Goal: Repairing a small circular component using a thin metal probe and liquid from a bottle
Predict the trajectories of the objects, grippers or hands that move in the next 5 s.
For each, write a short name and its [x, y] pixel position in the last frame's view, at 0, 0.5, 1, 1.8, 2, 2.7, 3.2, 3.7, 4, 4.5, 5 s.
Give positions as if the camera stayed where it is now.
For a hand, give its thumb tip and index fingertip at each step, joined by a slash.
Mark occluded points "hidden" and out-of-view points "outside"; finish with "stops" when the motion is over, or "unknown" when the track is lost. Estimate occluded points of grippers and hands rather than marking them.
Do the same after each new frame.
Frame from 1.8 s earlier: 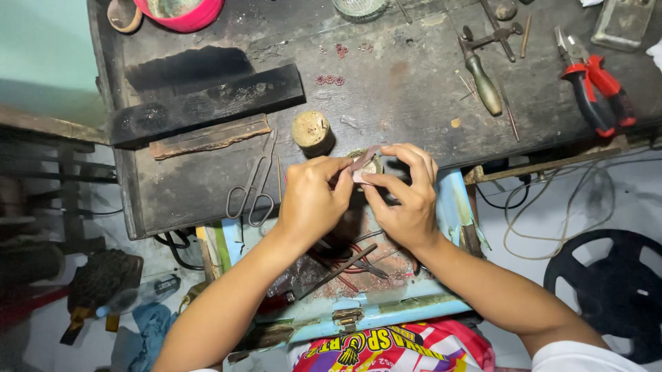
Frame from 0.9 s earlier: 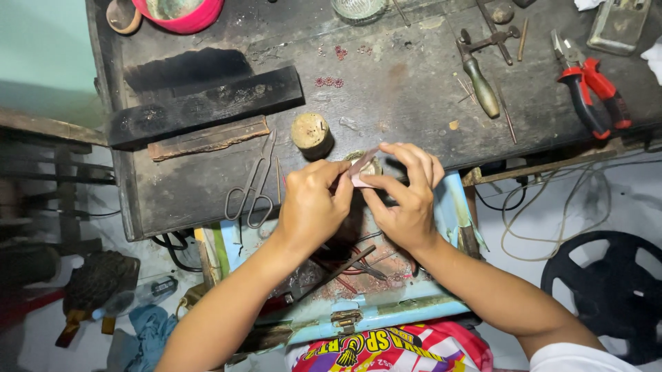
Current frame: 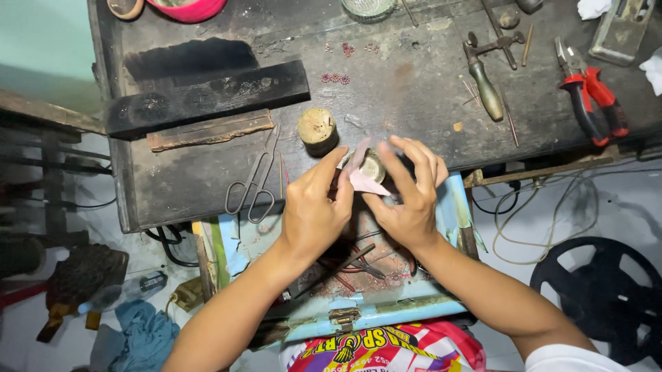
pink folded paper: [361, 176] [337, 197] [347, 220] stops
small round greenish cup: [368, 167] [368, 167] [368, 167] [368, 167] [368, 167] [368, 167] [368, 167] [362, 179] stops
thin metal tweezers (probe): hidden hidden [282, 234] [282, 234] [282, 234] [269, 208] [259, 189] [299, 182] [302, 174] [328, 179] [329, 180]
left hand: [342, 172]/[346, 147] [318, 199]/[315, 175] [341, 226]/[344, 212] [282, 192]/[279, 190] [282, 195]/[284, 189] [298, 237]/[305, 234] [275, 187]/[280, 190] [310, 182]/[312, 178] [323, 175]/[326, 171] [341, 179]/[346, 175] [340, 180]/[346, 176]
right hand: [360, 181]/[377, 149] [347, 218]/[416, 137] [357, 207]/[404, 132] [352, 193]/[379, 138] [353, 191]/[379, 138] [357, 193]/[376, 140] [355, 193]/[374, 138] [347, 194]/[369, 141] stops

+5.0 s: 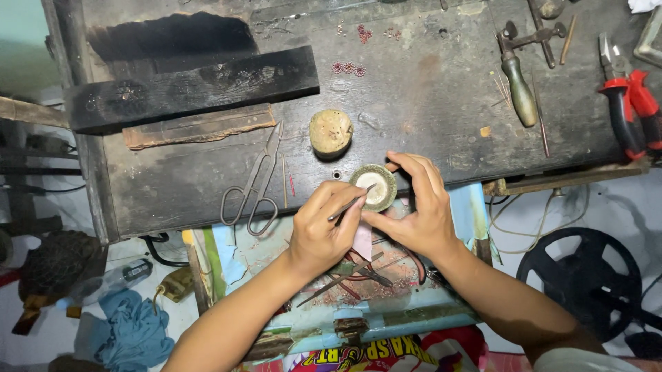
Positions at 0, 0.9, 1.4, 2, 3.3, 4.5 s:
thin metal tweezers (probe): [351, 204] [346, 202] [345, 201] [343, 200] [343, 230] hidden
left hand: [359, 197]/[367, 192] [357, 197]/[362, 190] [357, 196]/[363, 190] [354, 195]/[360, 189] [364, 229]/[371, 231] [334, 284]/[330, 271]
right hand: [358, 208]/[389, 155] [356, 211]/[389, 156] [356, 211]/[389, 156] [355, 212]/[390, 157] [357, 213]/[391, 157] [407, 162]/[410, 146]

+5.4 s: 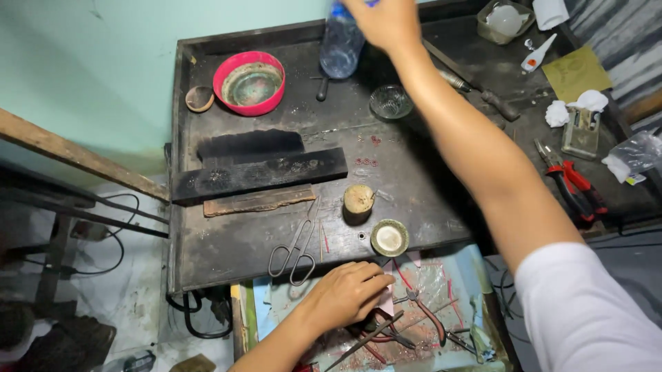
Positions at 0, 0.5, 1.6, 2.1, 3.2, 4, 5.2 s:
clear plastic water bottle with blue cap: hidden [440, 223] [271, 250] [276, 250] [268, 242] [262, 235] [269, 232]
left hand: [386, 290]/[390, 279] [405, 340]/[402, 255] [332, 266]/[292, 232] [337, 263]/[297, 227] [322, 256]/[291, 223] [310, 250]/[285, 219] [298, 244]/[283, 222]

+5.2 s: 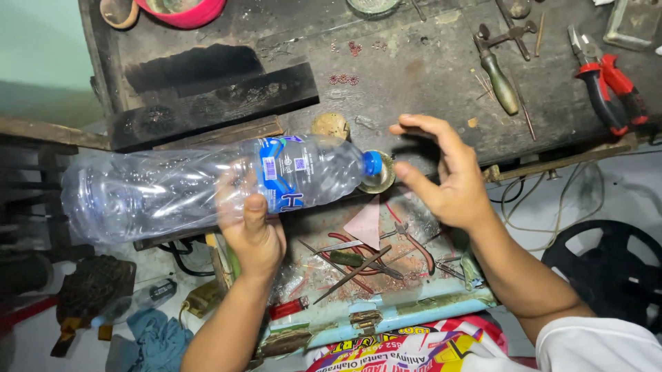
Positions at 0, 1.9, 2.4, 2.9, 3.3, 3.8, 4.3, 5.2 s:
small round greenish cup: [376, 173] [376, 173] [377, 172] [343, 186] [323, 176] [323, 178] [323, 178] [354, 182]
left hand: [255, 196]/[239, 169] [246, 171]/[224, 141] [393, 201]/[365, 157] [355, 206]/[324, 174] [335, 197]/[299, 169] [336, 198]/[301, 171] [338, 199]/[304, 171] [366, 200]/[341, 170]

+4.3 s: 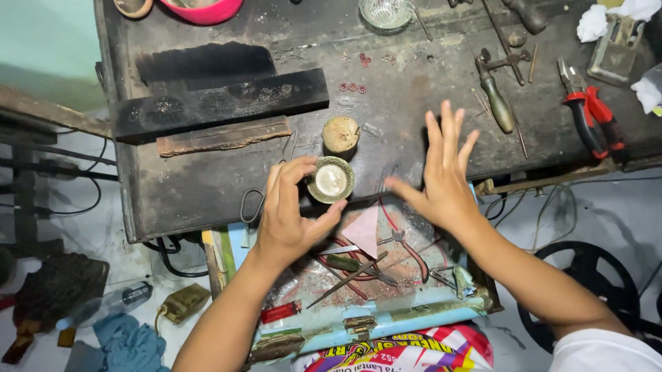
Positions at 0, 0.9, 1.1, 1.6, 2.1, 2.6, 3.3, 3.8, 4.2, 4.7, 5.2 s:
small round greenish cup: [330, 179] [359, 185] [363, 178] stops
small pliers with thin dark red handles: [359, 269] [359, 269] [359, 269] [359, 269] [359, 269] [359, 269] [392, 275] [329, 206] [351, 227] [348, 224] [342, 224]
left hand: [344, 199]/[314, 169] [369, 203]/[348, 172] [375, 199]/[354, 170] [308, 186]/[302, 187] [324, 197]/[321, 197] [333, 206]/[330, 204] [398, 297]/[395, 254] [333, 206]/[343, 201] [357, 227]/[360, 226] [355, 215]/[354, 229] [342, 215]/[351, 222]
right hand: [381, 200]/[430, 112] [510, 248]/[507, 249] [477, 257]/[492, 230] [524, 220]/[534, 215] [411, 251]/[410, 239] [398, 283]/[396, 271] [417, 270]/[405, 266] [390, 216]/[358, 222] [357, 244]/[367, 256] [364, 242]/[357, 237] [366, 239]/[364, 249]

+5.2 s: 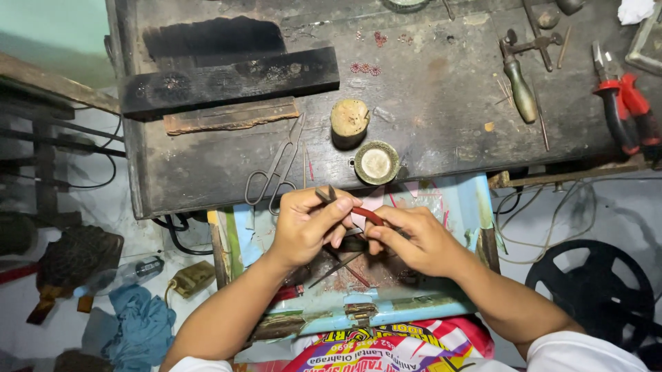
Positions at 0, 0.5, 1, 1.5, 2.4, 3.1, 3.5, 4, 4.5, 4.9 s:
small pliers with thin dark red handles: [348, 210] [344, 205] [333, 208] [336, 185] [331, 172] [322, 170] [328, 170] [345, 175] [358, 176] [356, 174]
left hand: [348, 201]/[356, 208] [346, 196]/[357, 200] [329, 202]/[334, 207] [350, 184]/[350, 176] [334, 171]/[336, 169] [325, 172]/[327, 166] [333, 171]/[334, 164] [353, 175]/[355, 164] [364, 176]/[368, 167] [368, 178]/[373, 169]
right hand: [371, 227]/[369, 237] [374, 230]/[368, 237] [362, 245]/[370, 272] [363, 268]/[360, 262] [395, 207]/[399, 150] [545, 239]/[580, 224] [509, 264]/[519, 249] [388, 201]/[430, 120] [367, 183]/[393, 126] [367, 186]/[393, 127]

